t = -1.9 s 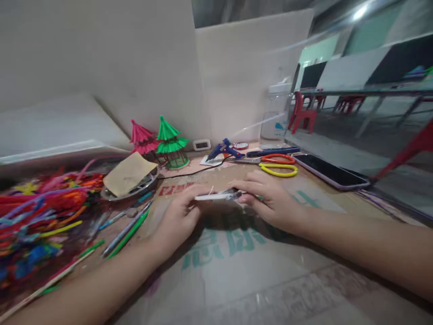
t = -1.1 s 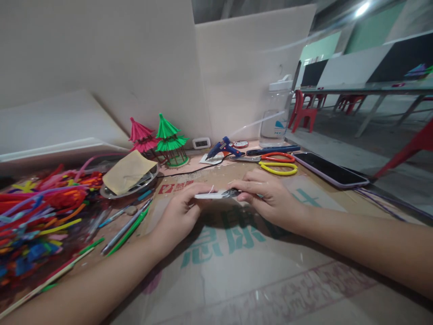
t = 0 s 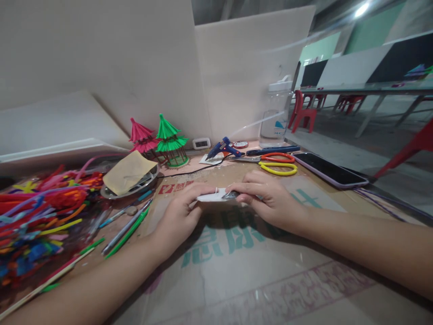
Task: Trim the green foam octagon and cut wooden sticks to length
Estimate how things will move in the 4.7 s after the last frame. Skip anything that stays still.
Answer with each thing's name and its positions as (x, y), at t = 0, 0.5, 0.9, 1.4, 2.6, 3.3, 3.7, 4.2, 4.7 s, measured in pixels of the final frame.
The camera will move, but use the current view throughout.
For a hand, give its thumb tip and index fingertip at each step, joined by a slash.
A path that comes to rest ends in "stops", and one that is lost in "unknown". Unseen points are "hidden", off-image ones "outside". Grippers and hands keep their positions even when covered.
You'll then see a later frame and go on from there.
pale green foam octagon: (215, 196) (215, 189) (215, 192) (211, 188) (213, 191) (213, 189) (214, 193) stops
small metal cutting tool: (234, 194) (244, 173) (245, 187) (238, 182) (236, 187) (238, 184) (235, 190) stops
left hand: (199, 204)/(216, 193) (213, 189)/(211, 187) (214, 196)/(213, 190) (206, 192)/(209, 187) (207, 197)/(213, 195) (205, 196)/(211, 192) (207, 200)/(212, 196) stops
right hand: (237, 197)/(226, 193) (240, 177)/(236, 172) (238, 189)/(235, 189) (241, 183)/(230, 180) (238, 192)/(229, 182) (240, 187)/(231, 180) (238, 192)/(229, 186) stops

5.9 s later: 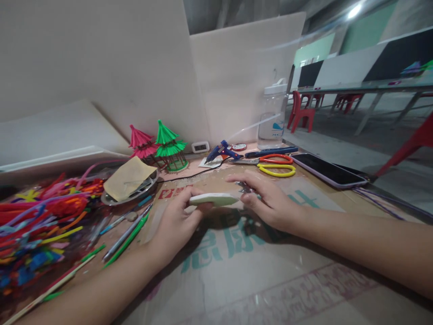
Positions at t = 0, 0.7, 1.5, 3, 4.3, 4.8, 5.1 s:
small metal cutting tool: (245, 188) (230, 196) (231, 195) (232, 193) (233, 188) (233, 189) (231, 192)
right hand: (238, 196)/(227, 183) (234, 199)/(225, 191) (233, 199)/(225, 192) (235, 194)/(227, 190) (236, 190)/(229, 186) (235, 192)/(229, 189) (234, 193)/(228, 191)

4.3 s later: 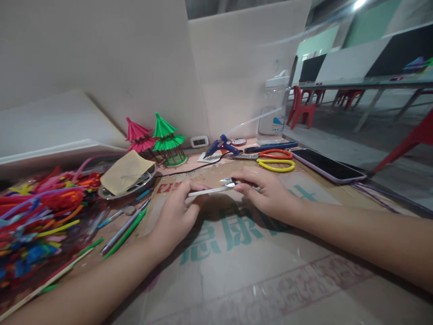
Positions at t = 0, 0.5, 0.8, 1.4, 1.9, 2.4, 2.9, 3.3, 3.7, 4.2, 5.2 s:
small metal cutting tool: (233, 182) (232, 184) (230, 187) (233, 181) (231, 186) (231, 186) (233, 180) (230, 191) (231, 185) (229, 191) (240, 195)
right hand: (235, 185)/(228, 181) (234, 187)/(228, 184) (234, 188)/(227, 186) (235, 183)/(228, 178) (234, 189)/(227, 184) (234, 187)/(226, 184) (236, 182)/(227, 179) (233, 192)/(225, 188) (235, 187)/(228, 185) (233, 192)/(224, 189) (241, 191)/(233, 195)

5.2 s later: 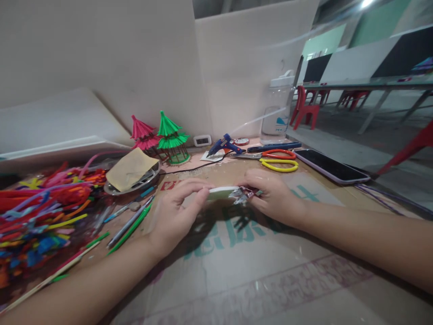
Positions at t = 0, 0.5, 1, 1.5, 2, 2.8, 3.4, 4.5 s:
pale green foam octagon: (218, 193) (219, 192) (216, 188) (215, 183) (215, 182) (213, 182) (214, 181) (215, 184)
small metal cutting tool: (244, 193) (245, 191) (238, 182) (241, 170) (240, 171) (240, 178) (241, 174) (240, 175)
left hand: (207, 190)/(212, 191) (217, 198)/(217, 189) (203, 195)/(215, 187) (210, 189)/(211, 186) (209, 185)/(211, 185) (199, 189)/(206, 182) (203, 186)/(207, 185) (205, 186)/(206, 189)
right hand: (244, 189)/(236, 193) (245, 189)/(238, 191) (240, 185)/(229, 180) (243, 173)/(233, 171) (242, 173)/(233, 168) (241, 180)/(233, 177) (243, 176)/(236, 170) (242, 176)/(236, 172)

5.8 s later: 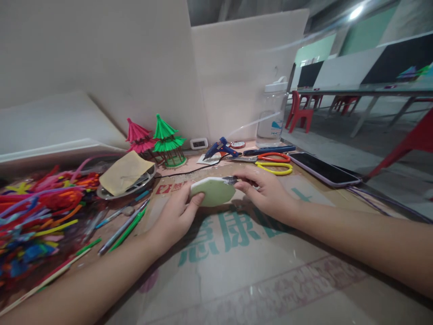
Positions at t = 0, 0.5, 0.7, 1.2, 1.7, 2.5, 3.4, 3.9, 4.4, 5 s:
pale green foam octagon: (212, 191) (212, 191) (212, 191) (213, 192) (213, 193) (214, 194) (205, 182) (211, 185) (213, 191) (214, 201)
small metal cutting tool: (233, 181) (234, 179) (233, 179) (233, 181) (236, 180) (234, 184) (243, 162) (242, 179) (244, 180) (243, 186)
left hand: (204, 193)/(203, 196) (204, 192)/(204, 194) (202, 192)/(203, 194) (204, 194)/(202, 199) (209, 198)/(206, 196) (205, 202)/(204, 199) (191, 177)/(198, 175) (203, 184)/(207, 181) (216, 198)/(209, 179) (213, 202)/(205, 203)
right hand: (236, 183)/(229, 178) (236, 181)/(229, 178) (235, 181)/(230, 177) (236, 181)/(229, 180) (235, 184)/(229, 177) (233, 187)/(229, 185) (237, 164)/(236, 171) (229, 182)/(232, 189) (234, 182)/(234, 188) (232, 189)/(232, 194)

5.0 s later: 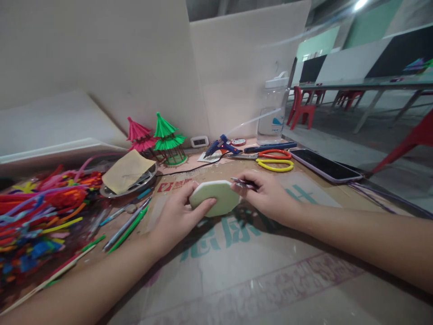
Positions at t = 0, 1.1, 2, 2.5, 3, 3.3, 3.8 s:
small metal cutting tool: (243, 183) (243, 188) (228, 190) (229, 188) (230, 187) (228, 189) (231, 182)
left hand: (214, 199)/(205, 200) (219, 205)/(211, 204) (206, 198)/(217, 193) (207, 201)/(211, 198) (207, 200)/(211, 197) (206, 202)/(213, 199) (211, 199)/(213, 192)
right hand: (232, 186)/(232, 191) (231, 191)/(229, 192) (232, 194)/(223, 187) (232, 192)/(224, 184) (233, 191)/(224, 184) (231, 192)/(223, 186) (233, 186)/(226, 180)

